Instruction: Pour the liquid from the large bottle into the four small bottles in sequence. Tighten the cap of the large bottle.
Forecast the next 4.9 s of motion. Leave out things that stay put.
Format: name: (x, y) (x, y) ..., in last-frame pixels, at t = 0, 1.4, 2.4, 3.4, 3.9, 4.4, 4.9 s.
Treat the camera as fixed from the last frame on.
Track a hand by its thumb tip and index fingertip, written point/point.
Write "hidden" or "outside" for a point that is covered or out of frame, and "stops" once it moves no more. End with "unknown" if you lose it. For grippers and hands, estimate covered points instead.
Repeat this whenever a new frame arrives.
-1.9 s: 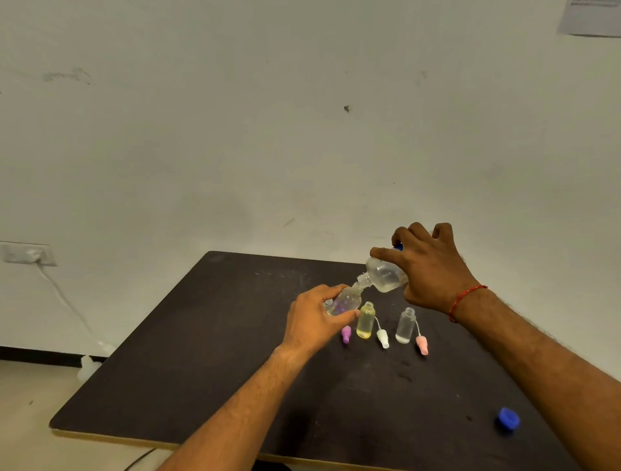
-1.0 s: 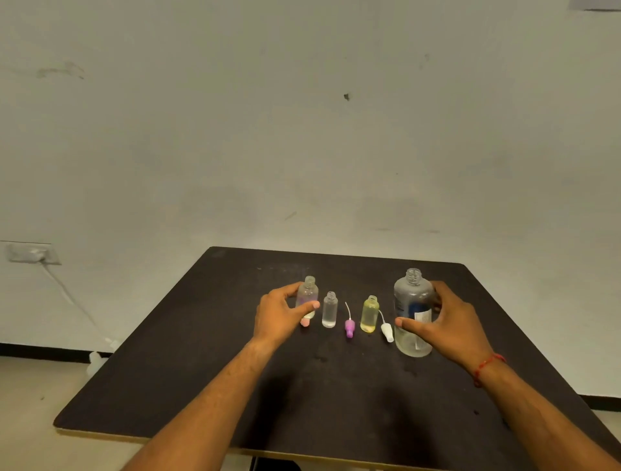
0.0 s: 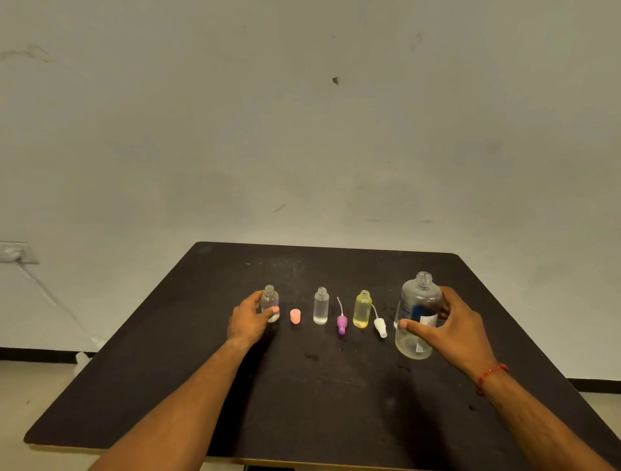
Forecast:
large clear bottle with blue label: (418, 317) (475, 342) (476, 346) (475, 347) (475, 348) (476, 349) (483, 347)
blue screw cap: (511, 408) (511, 408) (527, 310) (498, 310) (494, 309) (496, 309) (499, 309)
left hand: (278, 309)/(270, 294) (466, 364)/(450, 319) (490, 369)/(469, 324) (492, 367)/(475, 324) (489, 366)/(474, 327) (489, 368)/(478, 328) (477, 366)/(448, 318)
right hand: (400, 326)/(423, 292) (459, 352)/(480, 319) (510, 313)/(529, 307) (481, 315)/(489, 288) (480, 309)/(492, 301) (478, 311)/(492, 306) (479, 322)/(499, 303)

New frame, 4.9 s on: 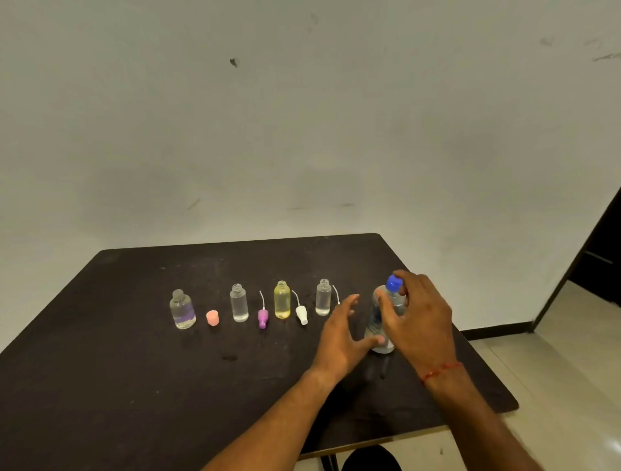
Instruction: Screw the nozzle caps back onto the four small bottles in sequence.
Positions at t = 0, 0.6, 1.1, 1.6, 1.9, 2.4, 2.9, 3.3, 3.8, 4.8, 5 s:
small clear bottle: (323, 297) (323, 297) (323, 293) (312, 287) (310, 290) (315, 294) (313, 296) (313, 297) (312, 295) (315, 296) (320, 297)
pink spray nozzle with tube: (340, 310) (340, 310) (346, 287) (354, 258) (348, 258) (327, 273) (321, 276) (319, 276) (317, 274) (320, 276) (324, 277)
left hand: (384, 338)/(359, 297) (325, 297)/(312, 281) (332, 295)/(328, 287) (324, 288)/(318, 278) (324, 290)/(317, 277) (331, 295)/(324, 284) (328, 295)/(324, 280) (328, 293)/(324, 280) (327, 292)/(321, 275) (332, 293)/(326, 277) (332, 294)/(331, 285)
right hand: (377, 298)/(394, 277) (332, 310)/(335, 302) (332, 298)/(336, 294) (351, 256)/(346, 249) (345, 262)/(336, 249) (323, 286)/(318, 270) (314, 282)/(317, 273) (313, 283)/(311, 257) (315, 281)/(316, 250) (315, 278)/(311, 266) (320, 279)/(317, 273)

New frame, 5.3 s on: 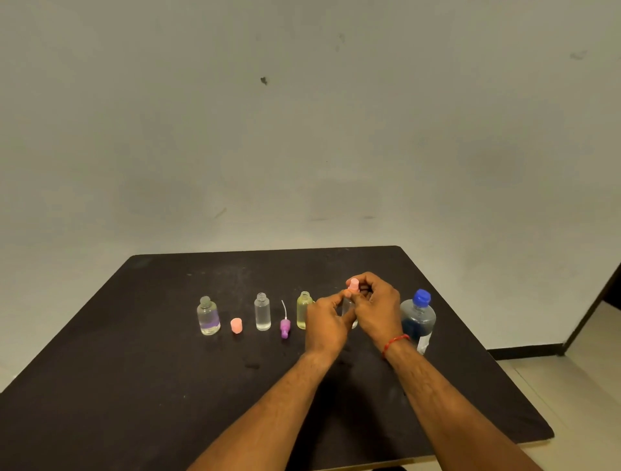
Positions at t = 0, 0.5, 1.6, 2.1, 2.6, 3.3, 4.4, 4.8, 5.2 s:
white spray nozzle with tube: hidden hidden (321, 324) (322, 324) (335, 315) (347, 277) (316, 293) (313, 292) (316, 288)
left hand: (358, 304)/(359, 302) (352, 302)/(355, 304) (300, 307)/(301, 306) (313, 310)/(296, 294) (317, 308)/(308, 296) (318, 310)/(308, 293) (325, 311)/(320, 295) stops
right hand: (348, 286)/(348, 283) (346, 291)/(345, 284) (329, 308)/(334, 298) (313, 326)/(320, 324) (330, 317)/(333, 311) (343, 283)/(340, 268) (311, 300)/(314, 292) (312, 301)/(313, 269) (306, 298)/(316, 276)

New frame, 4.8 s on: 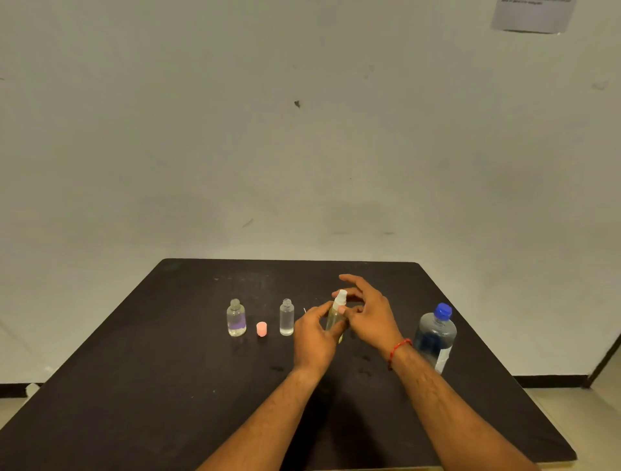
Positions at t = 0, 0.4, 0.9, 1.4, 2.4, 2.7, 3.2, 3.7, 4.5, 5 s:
small yellowish bottle: (335, 318) (335, 317) (337, 319) (336, 320) (336, 319) (334, 310) (334, 309) (331, 309) (317, 314) (317, 314)
left hand: (349, 316)/(346, 302) (348, 316)/(345, 306) (351, 317)/(346, 304) (352, 318)/(347, 308) (350, 318)/(349, 309) (346, 314)/(347, 314) (347, 315)/(343, 307) (343, 315)/(336, 307) (308, 311)/(312, 312) (283, 322)/(273, 310)
right hand: (338, 308)/(339, 278) (332, 305)/(342, 285) (333, 307)/(343, 291) (336, 306)/(343, 293) (335, 309)/(340, 295) (332, 302)/(339, 291) (353, 307)/(353, 292) (350, 319)/(352, 305) (338, 321)/(340, 312) (299, 333)/(306, 333)

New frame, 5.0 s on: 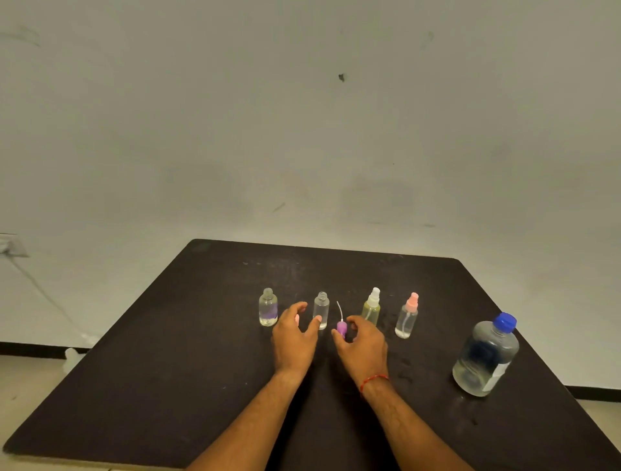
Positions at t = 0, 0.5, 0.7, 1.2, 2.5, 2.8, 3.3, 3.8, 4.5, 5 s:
small clear bottle: (321, 310) (322, 309) (324, 310) (324, 307) (331, 311) stops
purple spray nozzle with tube: (342, 327) (345, 329) (354, 325) (378, 279) (340, 287) (338, 288) (342, 286) (338, 285) stops
left hand: (318, 317)/(307, 303) (330, 316)/(322, 302) (332, 317)/(323, 304) (333, 314)/(326, 301) (344, 318)/(336, 301) (345, 319)/(338, 299) (346, 316)/(339, 298) (344, 313)/(337, 296) (345, 313)/(337, 291) (338, 315)/(334, 298)
right hand: (336, 330)/(343, 332) (341, 328)/(343, 330) (346, 324)/(351, 318) (370, 286)/(370, 271) (329, 295)/(343, 273) (334, 297)/(344, 269) (329, 296)/(345, 269) (330, 294)/(344, 267) (334, 293)/(327, 280) (331, 296)/(330, 288)

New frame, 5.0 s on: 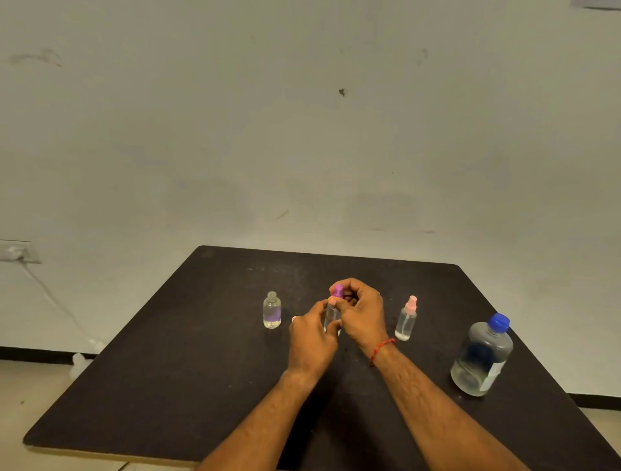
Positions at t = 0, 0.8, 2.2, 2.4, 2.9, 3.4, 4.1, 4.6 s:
small pink cap: (294, 319) (294, 319) (294, 319) (293, 320) (290, 314) (279, 289) (273, 288) (273, 289)
purple spray nozzle with tube: (337, 291) (334, 295) (323, 290) stops
left hand: (340, 317)/(335, 300) (339, 319)/(331, 305) (272, 314)/(258, 301) (280, 316)/(261, 297) (283, 315)/(273, 300) (284, 314)/(276, 297) (287, 313)/(274, 295) (288, 311)/(277, 293)
right hand: (332, 298)/(331, 290) (353, 333)/(356, 318) (296, 323)/(304, 315) (296, 319)/(302, 318) (291, 318)/(294, 315) (286, 295)/(278, 281) (274, 289)/(276, 291) (281, 293)/(269, 279)

